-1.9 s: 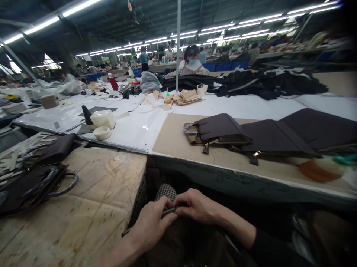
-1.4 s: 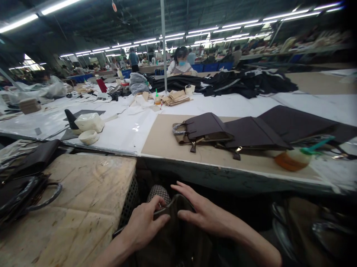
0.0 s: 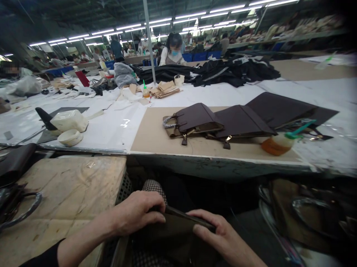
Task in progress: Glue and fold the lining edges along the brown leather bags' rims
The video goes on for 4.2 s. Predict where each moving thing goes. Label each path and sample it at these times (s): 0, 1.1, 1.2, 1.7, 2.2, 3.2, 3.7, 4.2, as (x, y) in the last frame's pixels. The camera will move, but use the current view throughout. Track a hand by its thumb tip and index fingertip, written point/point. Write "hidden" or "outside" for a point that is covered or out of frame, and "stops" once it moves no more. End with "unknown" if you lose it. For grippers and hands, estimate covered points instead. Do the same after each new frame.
brown leather bag with olive lining: (170, 237) (168, 234) (169, 238) (169, 242) (164, 240) (177, 231) (178, 232) (181, 230)
left hand: (164, 220)/(163, 218) (167, 230)/(162, 225) (168, 228)/(162, 224) (165, 225)/(160, 222) (164, 217)/(163, 219) (162, 217)/(160, 219) (164, 203)/(160, 208) (165, 203)/(160, 208)
right hand: (194, 226)/(184, 216) (186, 225)/(171, 220) (180, 218)/(168, 220) (168, 210)/(168, 211) (171, 216)/(170, 218) (198, 216)/(189, 201) (198, 220)/(191, 209) (204, 219)/(194, 209)

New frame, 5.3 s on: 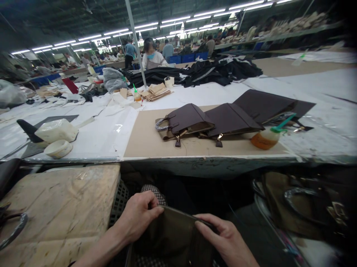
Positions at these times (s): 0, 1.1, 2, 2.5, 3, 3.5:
brown leather bag with olive lining: (170, 239) (167, 246) (165, 244) (169, 242) (162, 243) (163, 249)
left hand: (160, 206)/(154, 212) (158, 217)/(167, 220) (149, 242)/(151, 229) (158, 217)/(148, 227) (149, 216)/(139, 230) (150, 217)/(150, 223)
right hand: (196, 222)/(188, 217) (171, 219)/(184, 231) (179, 212)/(169, 211) (162, 216)/(163, 218) (164, 211)/(165, 220) (162, 215)/(157, 220)

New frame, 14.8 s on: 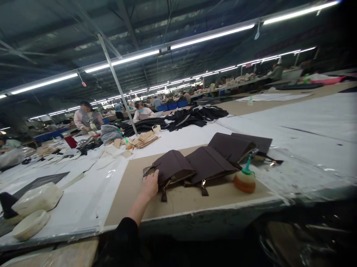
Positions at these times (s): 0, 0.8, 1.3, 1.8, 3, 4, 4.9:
brown leather bag with gold clasp: (170, 168) (144, 245) outside outside outside outside outside
left hand: (159, 181)/(159, 172) (110, 243)/(105, 250) unknown

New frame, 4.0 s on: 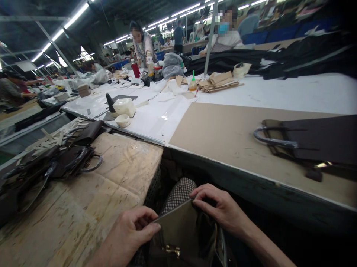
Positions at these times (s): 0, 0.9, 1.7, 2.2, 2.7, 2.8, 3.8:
brown leather bag with gold clasp: (184, 237) (181, 242) (186, 251) (185, 254) (191, 244) (192, 242) (195, 229)
left hand: (159, 224)/(159, 226) (155, 234)/(153, 228) (162, 249)/(160, 242) (160, 247)/(154, 244) (166, 224)/(160, 231) (173, 220)/(167, 226) (200, 205)/(197, 212)
right hand: (196, 200)/(197, 206) (196, 200)/(200, 205) (199, 205)/(203, 210) (200, 208)/(203, 214) (201, 205)/(207, 213) (203, 205)/(208, 212) (208, 202)/(212, 210)

